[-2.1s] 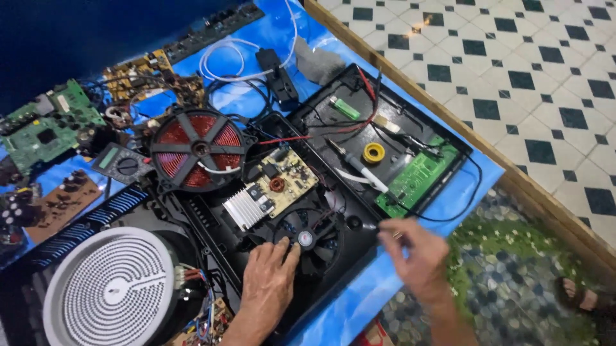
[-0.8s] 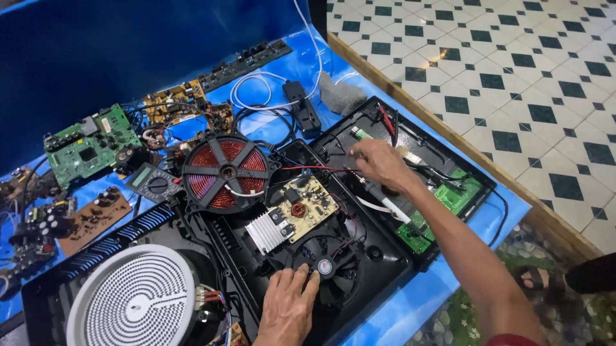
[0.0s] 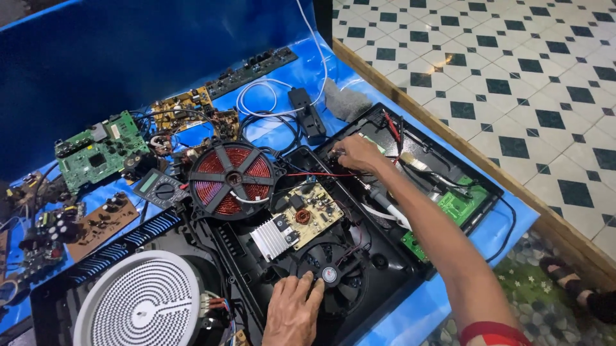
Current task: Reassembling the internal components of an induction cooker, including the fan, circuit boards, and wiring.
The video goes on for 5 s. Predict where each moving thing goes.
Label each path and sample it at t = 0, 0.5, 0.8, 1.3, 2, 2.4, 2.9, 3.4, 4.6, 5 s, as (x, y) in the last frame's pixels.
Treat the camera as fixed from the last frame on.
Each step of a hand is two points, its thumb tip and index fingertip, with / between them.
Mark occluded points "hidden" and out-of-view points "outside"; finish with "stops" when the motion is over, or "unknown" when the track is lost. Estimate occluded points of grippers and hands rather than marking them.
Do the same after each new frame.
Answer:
small screwdriver with brass-colored cap: (335, 155) (335, 155) (334, 156) (337, 155) (348, 154) (348, 153) (331, 156) (331, 155) (339, 162) (341, 162)
left hand: (319, 298)/(321, 277) (317, 299)/(320, 278) (317, 299)/(320, 278) (316, 299)/(320, 278) (314, 299)/(318, 279) (313, 299)/(319, 280) (317, 301)/(318, 279) (316, 298)/(317, 282) (308, 303)/(314, 282) (308, 304)/(313, 282)
right hand: (342, 160)/(333, 152) (332, 166)/(336, 158) (331, 167)/(336, 162) (344, 162)/(343, 160) (361, 156)/(354, 157) (351, 160)/(356, 157) (331, 166)/(339, 162) (332, 167)/(337, 160) (342, 172)/(346, 169) (344, 176)/(349, 168)

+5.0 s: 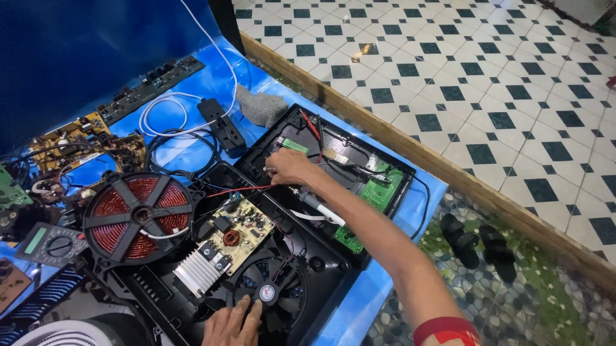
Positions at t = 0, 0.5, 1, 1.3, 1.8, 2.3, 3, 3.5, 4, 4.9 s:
left hand: (259, 325)/(260, 301) (259, 325)/(260, 301) (260, 319)/(261, 300) (265, 322)/(263, 297) (262, 322)/(262, 297) (261, 321)/(261, 299) (261, 322)/(264, 300) (262, 328)/(262, 317) (270, 311)/(271, 305) (228, 324)/(233, 310)
right hand: (274, 183)/(277, 175) (279, 177)/(279, 175) (272, 170)/(273, 165) (291, 144)/(297, 141) (299, 160)/(300, 156) (307, 147)/(308, 150) (282, 164)/(269, 155) (280, 163)/(277, 157) unknown

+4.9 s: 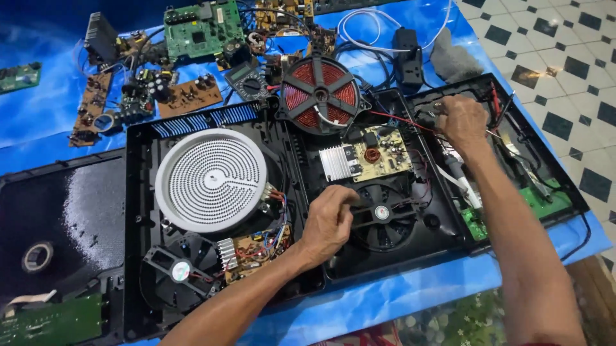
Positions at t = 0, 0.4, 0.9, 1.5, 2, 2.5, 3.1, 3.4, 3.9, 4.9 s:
small screwdriver with brass-colored cap: hidden (500, 99) (445, 115) (429, 111) (452, 102) (463, 109) (433, 145) (391, 202) (371, 226) (358, 227)
left hand: (345, 208)/(358, 200) (343, 198)/(351, 195) (361, 216)/(363, 216) (361, 217)/(365, 217) (362, 215)/(365, 217) (367, 216)/(367, 217) (365, 210)/(366, 210) (354, 197)/(361, 194) (326, 232)/(334, 235) (327, 263)/(332, 261)
right hand: (444, 119)/(445, 113) (487, 102)/(492, 98) (444, 116)/(442, 120) (434, 117)/(440, 116) (446, 112)/(450, 108) (456, 118)/(460, 116) (412, 149)/(418, 144) (378, 206)/(376, 200) (375, 229)/(364, 223) (364, 217)/(352, 218)

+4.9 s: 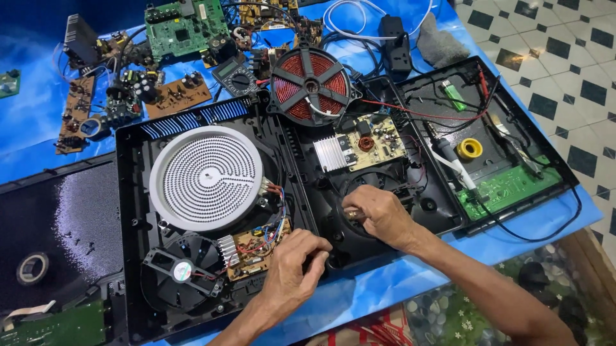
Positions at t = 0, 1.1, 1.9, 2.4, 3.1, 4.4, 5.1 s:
small screwdriver with brass-colored cap: (352, 214) (349, 217) (349, 211) (355, 212) (364, 204) (352, 207) (354, 211)
left hand: (324, 252)/(329, 250) (324, 251)/(330, 248) (325, 251)/(330, 248) (325, 252)/(331, 248) (329, 235)/(331, 228) (335, 233)/(341, 217) (336, 231)/(341, 220)
right hand: (357, 205)/(346, 206) (361, 206)/(348, 208) (362, 211)/(354, 208) (363, 217)/(349, 211) (357, 209)/(356, 208) (361, 211)/(352, 207) (362, 211)/(353, 209)

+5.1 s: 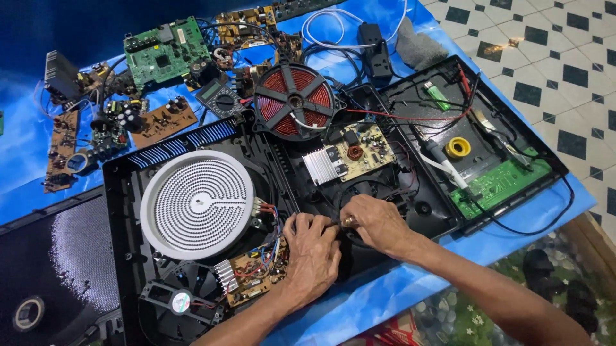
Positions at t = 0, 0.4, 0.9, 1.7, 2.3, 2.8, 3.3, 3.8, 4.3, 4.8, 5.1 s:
small screwdriver with brass-colored cap: (348, 221) (343, 217) (344, 218) (341, 226) (346, 228) (340, 224) (379, 208) (343, 226) (379, 201) (396, 221) (370, 224)
left hand: (332, 245)/(336, 234) (335, 243)/(336, 235) (329, 230)/(327, 231) (321, 235)/(325, 218) (322, 233)/(327, 222) (322, 232)/(328, 222) (325, 233)/(334, 224) (327, 235)/(330, 231) (326, 237)/(331, 236) (327, 234)/(336, 226) (326, 237)/(336, 227)
right hand: (357, 220)/(347, 219) (347, 221)/(345, 213) (346, 218)/(345, 215) (338, 222)/(348, 220) (344, 224)/(337, 219) (340, 218)/(346, 218) (362, 211)/(361, 207) (342, 217)/(344, 217) (366, 206)/(364, 204) (383, 228)/(378, 220) (365, 227)/(358, 220)

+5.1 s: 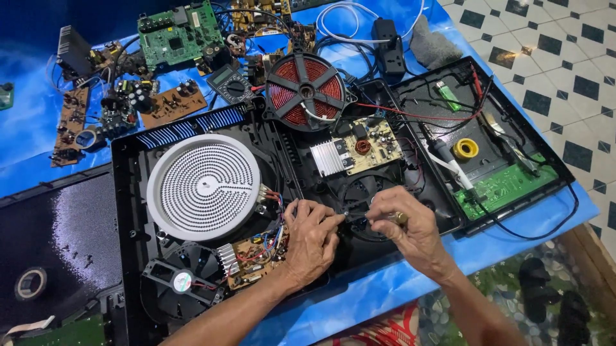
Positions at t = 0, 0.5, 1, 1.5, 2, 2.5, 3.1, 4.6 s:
small screwdriver with brass-colored cap: (379, 218) (381, 215) (377, 205) (351, 204) (354, 203) (342, 214) (342, 200) (360, 197)
left hand: (332, 229)/(342, 220) (330, 234)/(343, 217) (330, 234)/(343, 218) (330, 234)/(343, 217) (332, 234)/(344, 217) (330, 235)/(347, 219) (333, 234)/(345, 219) (344, 223)/(340, 215)
right hand: (374, 221)/(367, 214) (376, 221)/(370, 213) (372, 207)/(379, 194) (350, 207)/(348, 190) (347, 212)/(339, 190) (344, 219)/(328, 205) (338, 197)/(330, 184) (344, 189)/(356, 188)

